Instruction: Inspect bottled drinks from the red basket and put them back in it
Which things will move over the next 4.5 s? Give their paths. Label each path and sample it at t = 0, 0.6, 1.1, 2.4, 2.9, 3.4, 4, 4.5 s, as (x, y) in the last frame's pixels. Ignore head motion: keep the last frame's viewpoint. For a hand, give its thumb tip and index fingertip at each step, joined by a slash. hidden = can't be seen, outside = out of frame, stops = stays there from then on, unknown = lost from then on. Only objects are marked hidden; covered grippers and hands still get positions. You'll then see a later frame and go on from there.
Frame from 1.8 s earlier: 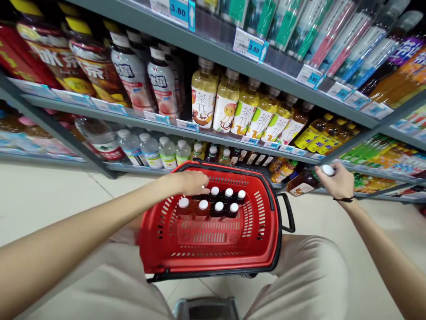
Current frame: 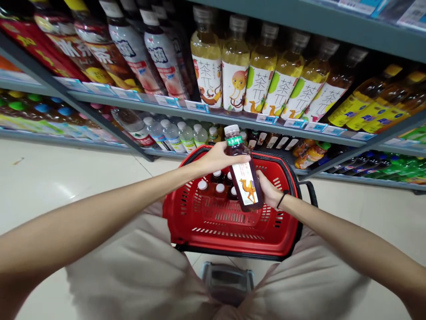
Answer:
dark tea bottle with camel label: (244, 173) (246, 179) (246, 180) (244, 179) (248, 175) (259, 188) (235, 168) (239, 156)
left hand: (249, 159)/(243, 153) (251, 171)/(244, 164) (252, 170)/(244, 165) (249, 168)/(243, 163) (234, 135)/(240, 144) (238, 137)/(244, 145) (217, 115)/(226, 127) (214, 120)/(215, 126)
right hand: (252, 171)/(240, 177) (252, 176)/(240, 184) (253, 175)/(242, 186) (253, 176)/(241, 185) (259, 173)/(237, 187) (247, 185)/(244, 220) (256, 173)/(233, 174) (249, 184)/(261, 150)

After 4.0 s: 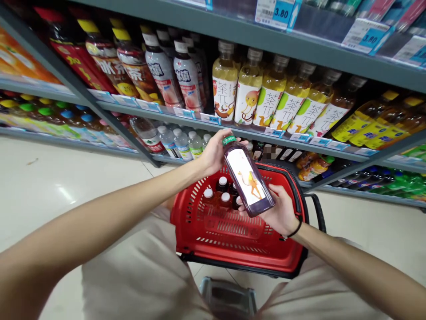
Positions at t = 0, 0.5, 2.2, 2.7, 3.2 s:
dark tea bottle with camel label: (246, 178) (251, 166) (280, 191) (279, 212) (271, 209)
left hand: (233, 129)/(239, 140) (229, 133)/(229, 138) (277, 175)/(266, 169) (277, 213)/(275, 205) (269, 213)/(266, 204)
right hand: (267, 183)/(244, 184) (259, 194)/(271, 162) (285, 196)/(283, 198) unknown

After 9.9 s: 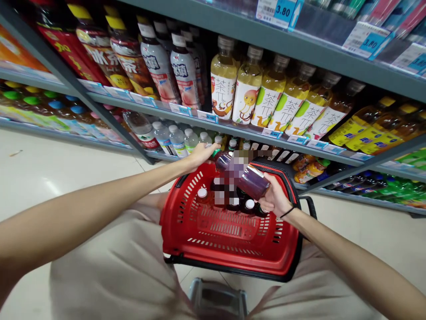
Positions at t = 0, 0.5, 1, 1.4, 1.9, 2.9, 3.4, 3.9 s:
dark tea bottle with camel label: (243, 175) (251, 171) (246, 175) (238, 184) (248, 173) (247, 180) (231, 207) (230, 215)
left hand: (221, 146)/(218, 154) (221, 151)/(219, 160) (223, 153)/(221, 158) (223, 157)/(221, 159) (224, 144)/(215, 151) (221, 139)/(211, 154) (234, 173)/(218, 174) (234, 218)/(231, 209)
right hand: (263, 173)/(252, 190) (278, 168)/(257, 187) (260, 195)/(269, 161) (255, 209)/(246, 191) (264, 188)/(268, 167) (267, 179)/(252, 204) (234, 237)/(237, 214) (255, 226)/(258, 218)

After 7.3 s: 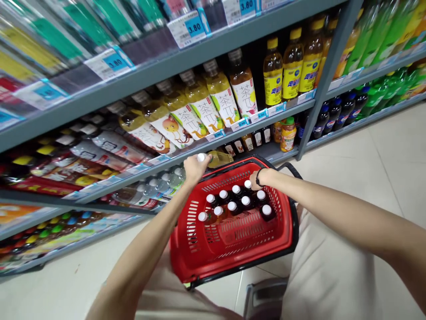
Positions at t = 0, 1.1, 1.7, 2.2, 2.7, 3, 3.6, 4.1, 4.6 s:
yellow tea bottle with sailing ship label: (217, 159) (196, 228) (156, 232) (197, 218) (181, 199) (187, 190) (173, 195) (181, 192) (190, 189)
left hand: (210, 155)/(205, 162) (181, 184)/(190, 180) (183, 200)/(186, 186) (185, 182)/(192, 179) (166, 171)/(172, 172) (169, 176)/(174, 172) (159, 177)/(165, 179) (164, 178)/(169, 179) (166, 170)/(174, 183)
right hand: (249, 187)/(249, 185) (216, 200)/(210, 225) unknown

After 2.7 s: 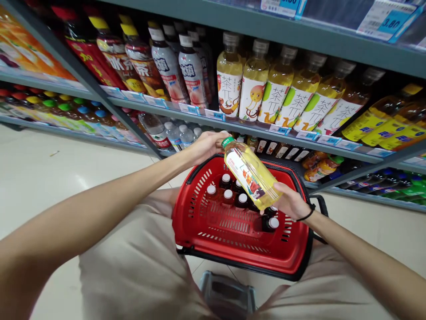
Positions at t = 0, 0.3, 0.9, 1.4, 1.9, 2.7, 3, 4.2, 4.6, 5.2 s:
yellow tea bottle with sailing ship label: (250, 174) (256, 169) (258, 169) (261, 169) (263, 171) (250, 179) (252, 180) (242, 192) (248, 194) (247, 193)
left hand: (231, 135)/(232, 138) (227, 140)/(232, 139) (226, 137)/(229, 142) (233, 142)/(232, 145) (234, 135)/(232, 150) (234, 123)/(226, 144) (236, 123)/(224, 143) (244, 149)/(232, 155) (239, 138)/(226, 148) (240, 138)/(229, 146)
right hand: (271, 184)/(254, 182) (270, 186)/(277, 163) (272, 194)/(283, 169) (287, 175)/(286, 166) (289, 171)/(270, 181) (261, 188)/(252, 191) (272, 178)/(247, 201) (242, 210)/(239, 203) (259, 193)/(239, 206) (261, 188)/(233, 203)

